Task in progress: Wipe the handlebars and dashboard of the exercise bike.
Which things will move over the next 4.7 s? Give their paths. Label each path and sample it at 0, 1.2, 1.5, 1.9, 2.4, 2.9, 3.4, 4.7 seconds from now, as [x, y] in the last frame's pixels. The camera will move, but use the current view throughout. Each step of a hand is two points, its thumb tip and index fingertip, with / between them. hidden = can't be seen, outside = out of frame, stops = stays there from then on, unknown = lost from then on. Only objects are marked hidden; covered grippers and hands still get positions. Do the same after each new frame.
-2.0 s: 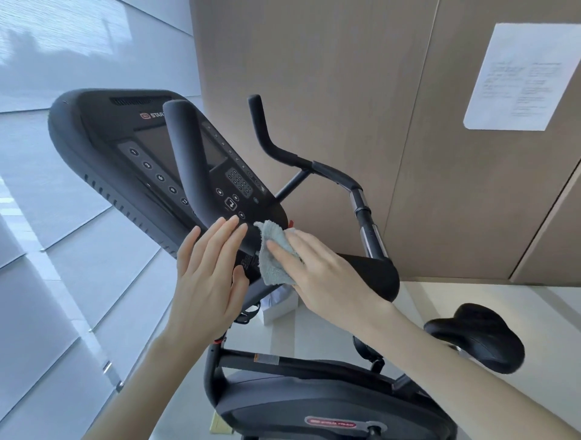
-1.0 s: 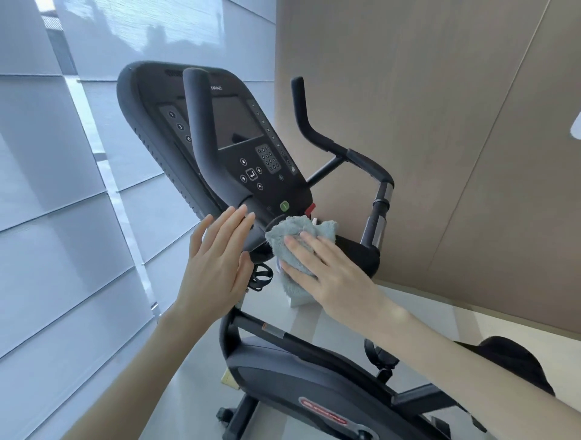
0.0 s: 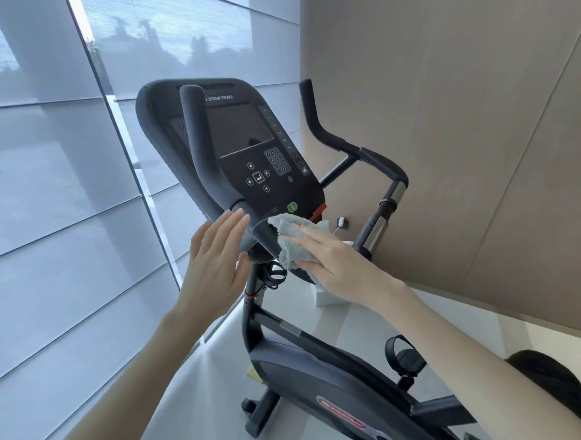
light green cleaning cloth: [294, 238] [327, 246] [353, 259] [281, 241] [310, 262] [358, 234] [300, 234] [302, 259]
left hand: [240, 249]/[245, 219] [265, 258]/[269, 232] [274, 275]/[270, 246] [264, 284]/[254, 250] [265, 279]/[254, 248] [270, 274]/[264, 243] [270, 278]/[269, 253] [265, 284]/[260, 253]
right hand: [298, 259]/[283, 233] [325, 249]/[311, 228] [373, 283]/[347, 261] [274, 242]/[258, 232] [315, 285]/[293, 277] [367, 249]/[346, 226] [292, 231]/[275, 211] [310, 281]/[292, 276]

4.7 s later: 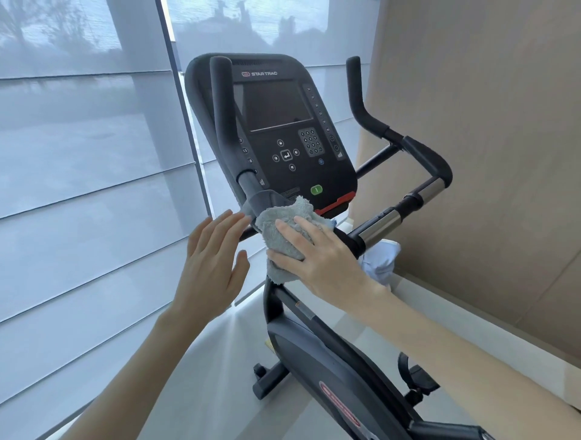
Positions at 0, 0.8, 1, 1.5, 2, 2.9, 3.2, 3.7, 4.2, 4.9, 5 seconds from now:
light green cleaning cloth: [290, 234] [288, 208] [295, 208] [347, 227] [386, 208] [374, 218] [391, 218] [364, 228] [373, 230] [356, 225] [357, 226]
left hand: [240, 247]/[246, 220] [257, 247]/[267, 223] [257, 243]/[266, 218] [329, 255]/[327, 235] [337, 257]/[329, 244] [339, 258]/[330, 244] [344, 262]/[332, 244] [338, 263]/[331, 244] [335, 260]/[329, 244] [353, 238]/[343, 237] [357, 236]/[349, 235]
right hand: [292, 256]/[277, 249] [275, 200]/[269, 189] [296, 217]/[288, 193] [344, 241]/[339, 223] [390, 202]/[382, 209] [365, 231]/[355, 223] [374, 239]/[375, 218] [348, 240]/[352, 229] [365, 239]/[358, 219] [347, 211]/[348, 230] [352, 218]/[348, 233]

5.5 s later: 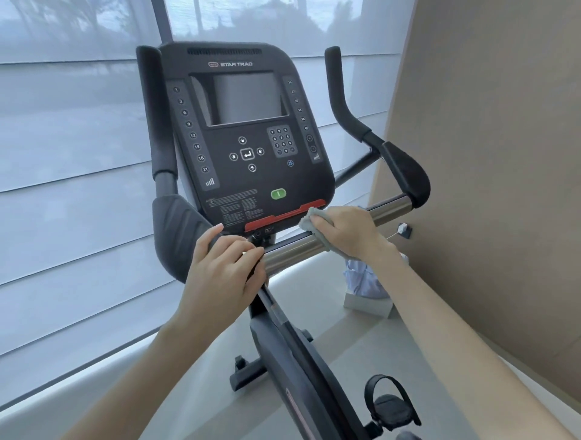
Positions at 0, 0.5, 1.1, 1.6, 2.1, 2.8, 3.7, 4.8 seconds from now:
light green cleaning cloth: [319, 225] [317, 229] [304, 237] [310, 232] [268, 247] [231, 259] [161, 220] [270, 241]
left hand: [259, 258]/[257, 255] [258, 249]/[255, 257] [249, 277]/[241, 256] [240, 290]/[229, 266] [215, 300]/[199, 273] [183, 312]/[171, 279] [107, 294]/[102, 259] [208, 280]/[212, 259]
right hand: [314, 209]/[316, 223] [315, 231]/[310, 218] [286, 259]/[281, 235] [299, 216]/[296, 221] [247, 251]/[252, 247] [207, 288]/[193, 261] [144, 248]/[142, 225] [261, 255]/[260, 244]

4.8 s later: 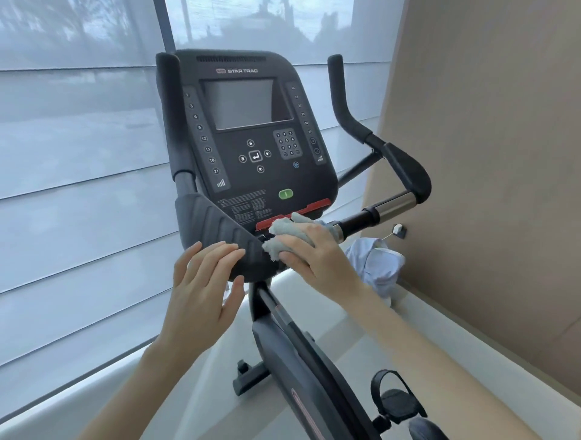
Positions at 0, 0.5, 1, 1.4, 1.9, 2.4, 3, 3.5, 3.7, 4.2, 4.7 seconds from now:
light green cleaning cloth: [290, 235] [283, 233] [350, 214] [292, 243] [324, 226] [343, 218] [281, 235] [404, 355] outside hidden hidden
left hand: [238, 271]/[238, 252] [254, 274]/[248, 259] [258, 283]/[250, 261] [252, 294]/[244, 264] [254, 294]/[245, 265] [256, 295]/[244, 266] [250, 301]/[247, 268] [292, 369]/[299, 326] outside/[435, 414] unknown
right hand: [284, 248]/[280, 238] [278, 238]/[279, 239] [343, 216]/[336, 213] [273, 267]/[271, 246] [308, 237]/[303, 226] [340, 220]/[334, 216] [270, 240]/[273, 239] [386, 354]/[394, 330] outside unknown

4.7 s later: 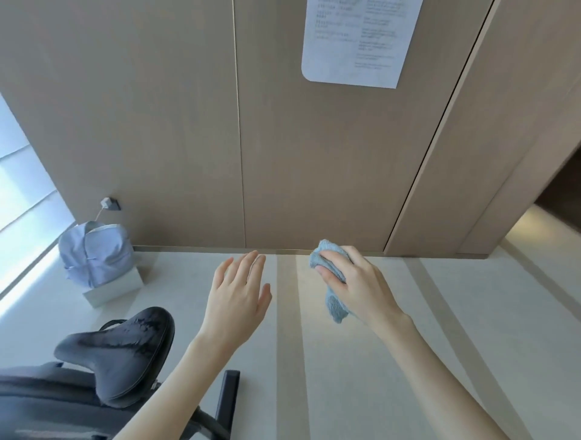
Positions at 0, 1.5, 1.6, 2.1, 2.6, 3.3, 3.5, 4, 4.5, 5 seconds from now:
light green cleaning cloth: [332, 271] [161, 124] [146, 124] [35, 107] outside outside outside outside outside outside
left hand: [263, 283]/[255, 264] [148, 135]/[131, 135] [133, 136]/[116, 136] [19, 128]/outside outside outside outside outside outside outside
right hand: [320, 268]/[322, 257] [157, 124]/[152, 121] [142, 124]/[136, 122] [30, 107]/[21, 105] outside outside outside outside outside outside

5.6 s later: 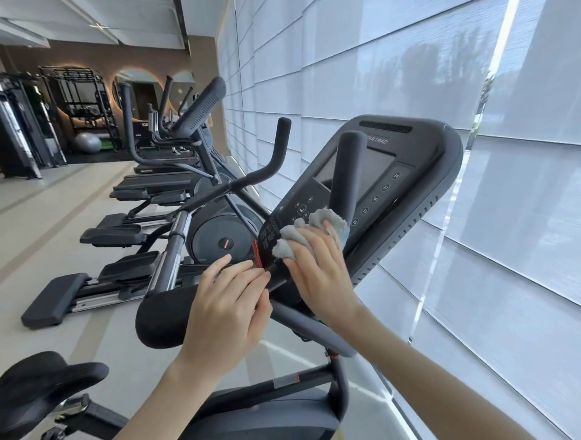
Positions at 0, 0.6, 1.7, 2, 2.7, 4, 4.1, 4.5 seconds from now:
light green cleaning cloth: [311, 231] [336, 210] [346, 177] [335, 218] [332, 230] [318, 203] [308, 221] [317, 157]
left hand: [260, 282]/[264, 273] [272, 287]/[273, 267] [276, 282]/[274, 267] [269, 283]/[271, 269] [263, 285]/[269, 272] [217, 295]/[259, 285] [216, 297]/[258, 286] [224, 299]/[255, 293]
right hand: [291, 246]/[290, 238] [325, 213]/[322, 198] [342, 170]/[365, 142] [327, 218]/[352, 186] [330, 223]/[346, 203] [295, 226]/[312, 224] [290, 237]/[308, 239] [306, 172]/[319, 158]

